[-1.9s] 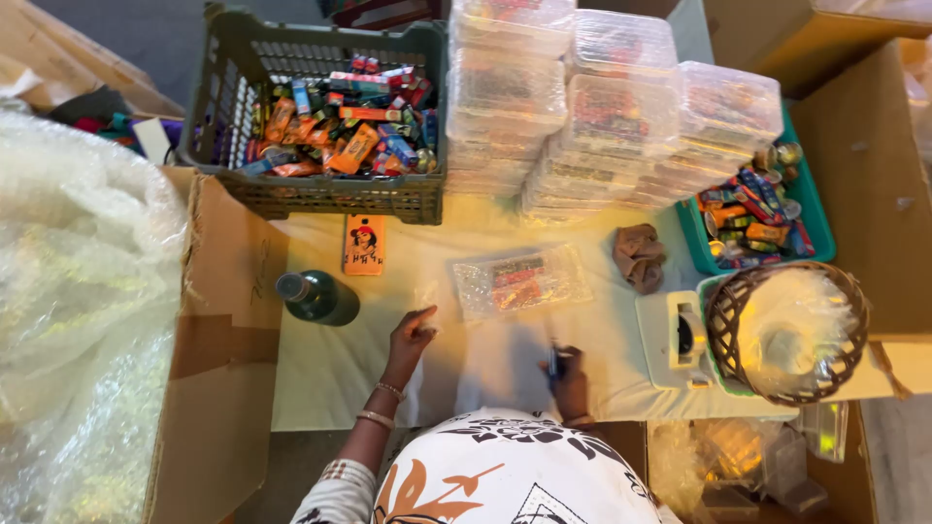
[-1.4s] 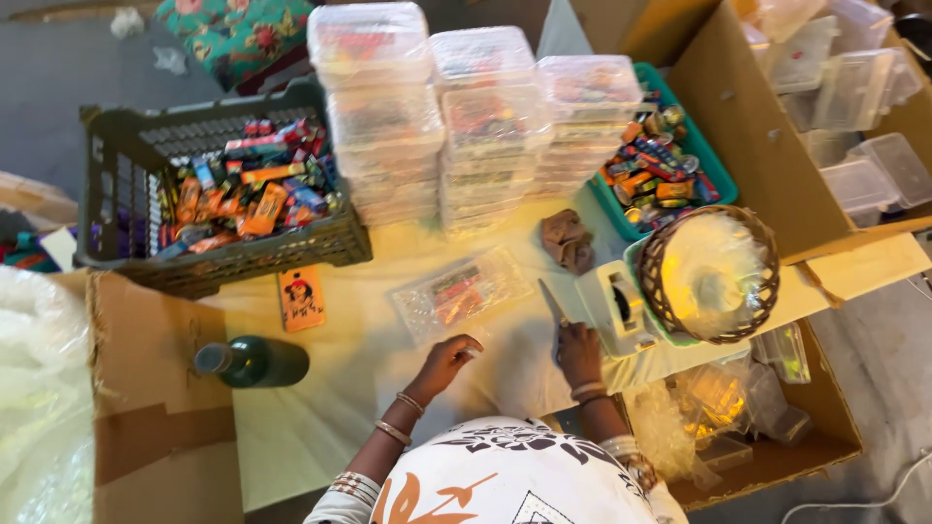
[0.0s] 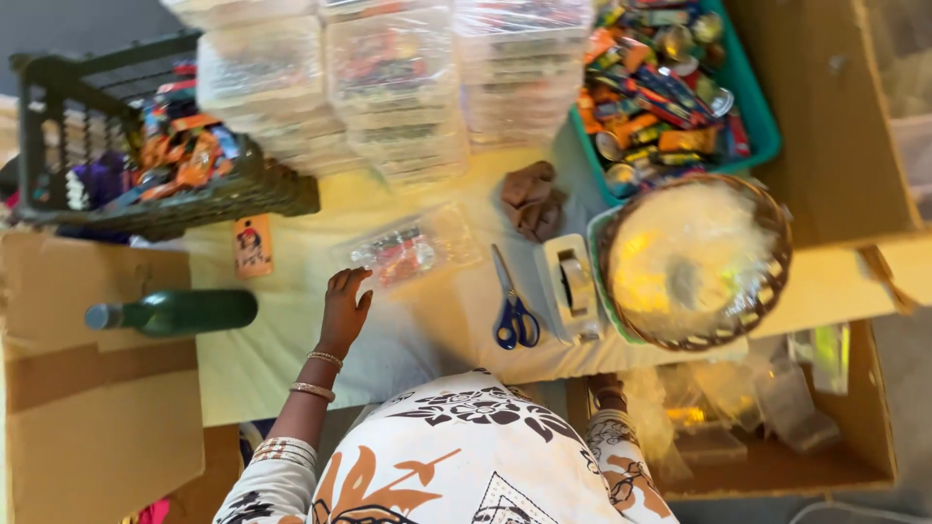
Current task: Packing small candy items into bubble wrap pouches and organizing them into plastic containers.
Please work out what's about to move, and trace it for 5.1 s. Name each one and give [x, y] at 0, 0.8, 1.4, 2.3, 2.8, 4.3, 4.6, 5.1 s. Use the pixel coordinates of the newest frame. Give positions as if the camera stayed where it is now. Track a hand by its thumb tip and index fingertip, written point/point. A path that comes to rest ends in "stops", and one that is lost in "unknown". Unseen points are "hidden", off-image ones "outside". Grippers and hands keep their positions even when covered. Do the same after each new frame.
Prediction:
bubble-wrapped clear plastic container: [412, 249] [412, 249] [394, 258] [380, 301] [374, 302] [358, 305] stops
left hand: [370, 293]/[369, 272] [357, 277]/[327, 272] [378, 269]/[368, 243] [381, 261]/[374, 244] [377, 249]/[377, 249] [363, 254]/[357, 245] [355, 254]/[354, 254] [356, 258]/[354, 252]
right hand: [584, 350]/[592, 351] [602, 380]/[604, 378] [448, 269]/[464, 260] [423, 249]/[431, 263] [410, 243]/[412, 250] [376, 256]/[382, 256] [378, 256]/[389, 258] [378, 267]/[385, 258]

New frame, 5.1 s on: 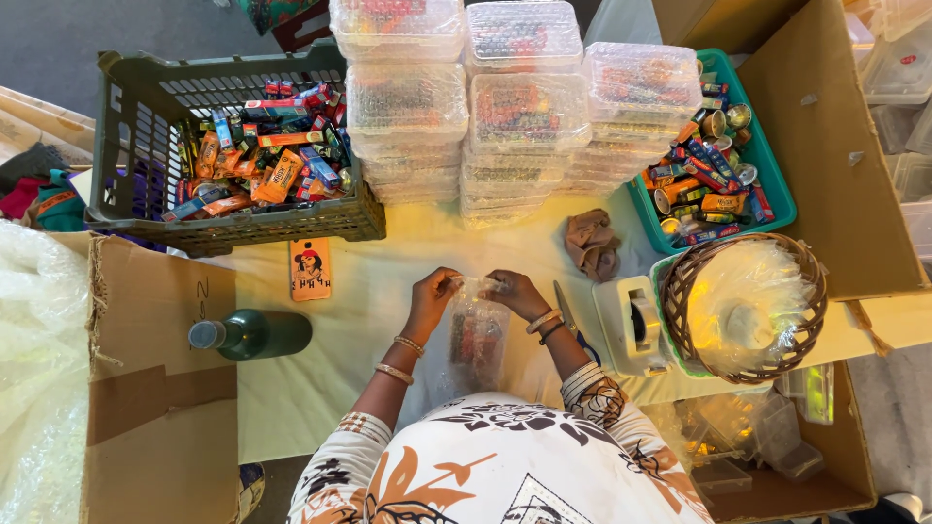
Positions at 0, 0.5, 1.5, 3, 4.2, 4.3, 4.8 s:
bubble-wrapped clear plastic container: [476, 332] [476, 337] [478, 338] [478, 289] [478, 299] stops
left hand: [458, 283]/[456, 277] [463, 289]/[451, 295] [474, 297]/[467, 303] [473, 265]/[465, 248] [472, 294]/[470, 269] [467, 298]/[473, 278] [467, 295]/[472, 286]
right hand: [481, 294]/[485, 285] [480, 295]/[503, 296] [492, 295]/[497, 285] [489, 277]/[487, 271] [485, 287]/[482, 282] stops

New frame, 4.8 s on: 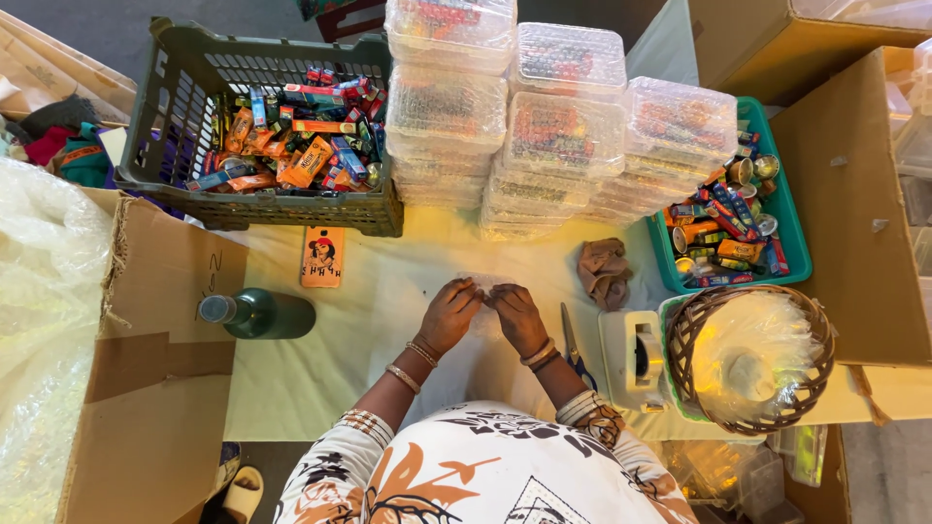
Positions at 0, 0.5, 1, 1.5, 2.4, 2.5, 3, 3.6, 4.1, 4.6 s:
bubble-wrapped clear plastic container: [484, 310] [480, 301] [485, 298] [480, 295] [477, 299] [480, 299] [477, 300] [472, 302] [475, 300] [483, 291]
left hand: [473, 305]/[479, 297] [477, 292]/[472, 267] [474, 298]/[472, 273] [477, 297]/[474, 270] [474, 293]/[474, 263] [475, 292]/[474, 262] [476, 292]/[474, 263] [471, 289]/[473, 257] [475, 280]/[476, 264] [477, 280]/[475, 260]
right hand: [495, 303]/[486, 297] [493, 307]/[486, 299] [486, 301]/[487, 269] [487, 296]/[484, 271] [491, 299]/[477, 291] [490, 295]/[482, 280] [493, 297]/[484, 288] [492, 296]/[477, 285] [493, 300]/[480, 289] [486, 288]/[490, 261]

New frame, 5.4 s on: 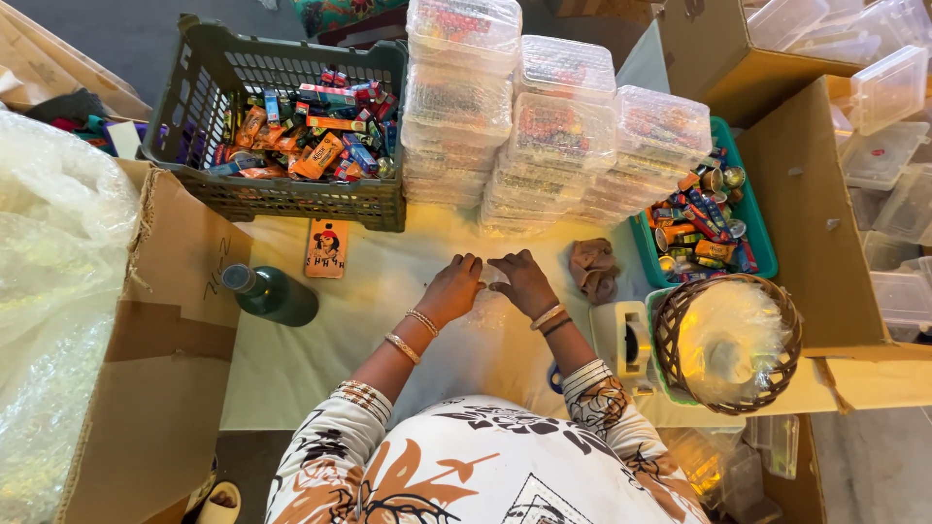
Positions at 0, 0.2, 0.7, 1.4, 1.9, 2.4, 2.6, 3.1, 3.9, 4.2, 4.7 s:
left hand: [481, 288]/[478, 269] [480, 288]/[478, 266] [480, 290]/[480, 265] [479, 290]/[478, 260] [481, 287]/[476, 263] [484, 283]/[474, 260] [487, 283]/[478, 257] stops
right hand: [493, 288]/[489, 261] [490, 285]/[488, 261] [497, 292]/[500, 265] [488, 290]/[497, 264] [490, 291]/[500, 266] [569, 323]/[583, 304] [648, 373]/[655, 365] [652, 380]/[655, 384] [656, 397]/[667, 397] [651, 403]/[650, 401] [623, 419]/[621, 418]

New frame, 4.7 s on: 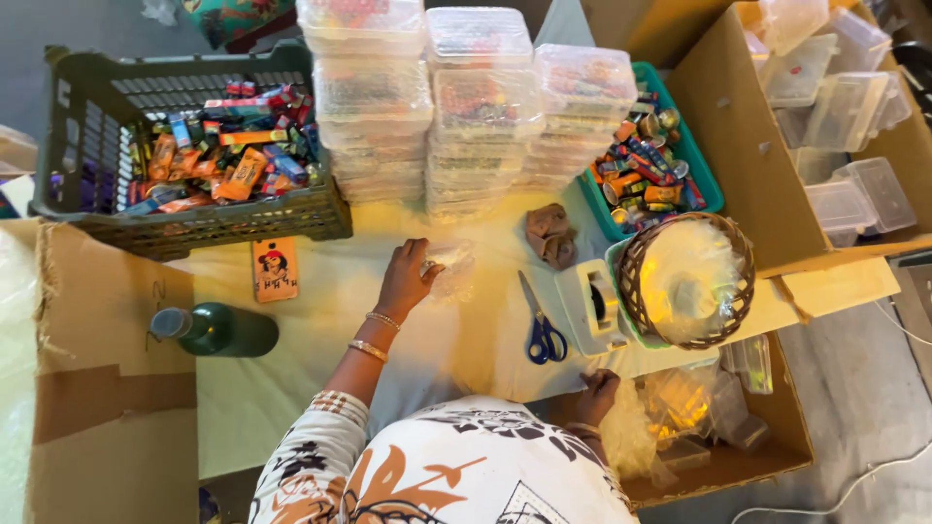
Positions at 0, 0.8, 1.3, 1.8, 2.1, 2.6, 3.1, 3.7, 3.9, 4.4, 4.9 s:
left hand: [440, 263]/[426, 238] [439, 267]/[425, 240] [439, 268]/[428, 240] [438, 268]/[430, 241] [439, 269]/[430, 241] [448, 272]/[431, 239] [396, 271]/[392, 269] [444, 299]/[418, 249] [447, 290]/[429, 239] [444, 289]/[422, 247] [446, 280]/[429, 245]
right hand: [600, 370]/[598, 370] [448, 265]/[451, 264] [451, 264]/[465, 249] [447, 262]/[453, 239] [450, 268]/[444, 233] [449, 264]/[446, 238] [483, 309]/[495, 285] [469, 289]/[467, 248] [462, 292]/[458, 248] [499, 240]/[505, 241] [453, 274]/[478, 228]

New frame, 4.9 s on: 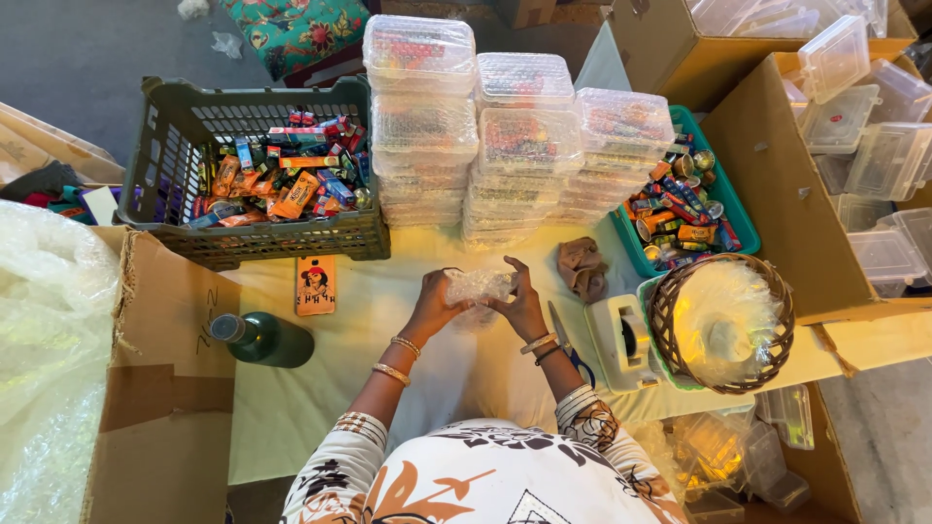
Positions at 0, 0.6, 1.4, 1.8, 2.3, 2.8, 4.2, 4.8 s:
left hand: [473, 306]/[459, 271] [463, 284]/[453, 266] [468, 289]/[473, 280] stops
right hand: [480, 300]/[507, 257] [480, 298]/[496, 264] [474, 294]/[480, 275] [484, 298]/[487, 275] [481, 299]/[489, 282] [493, 285]/[504, 285] [487, 283]/[495, 273] [483, 291]/[490, 281]

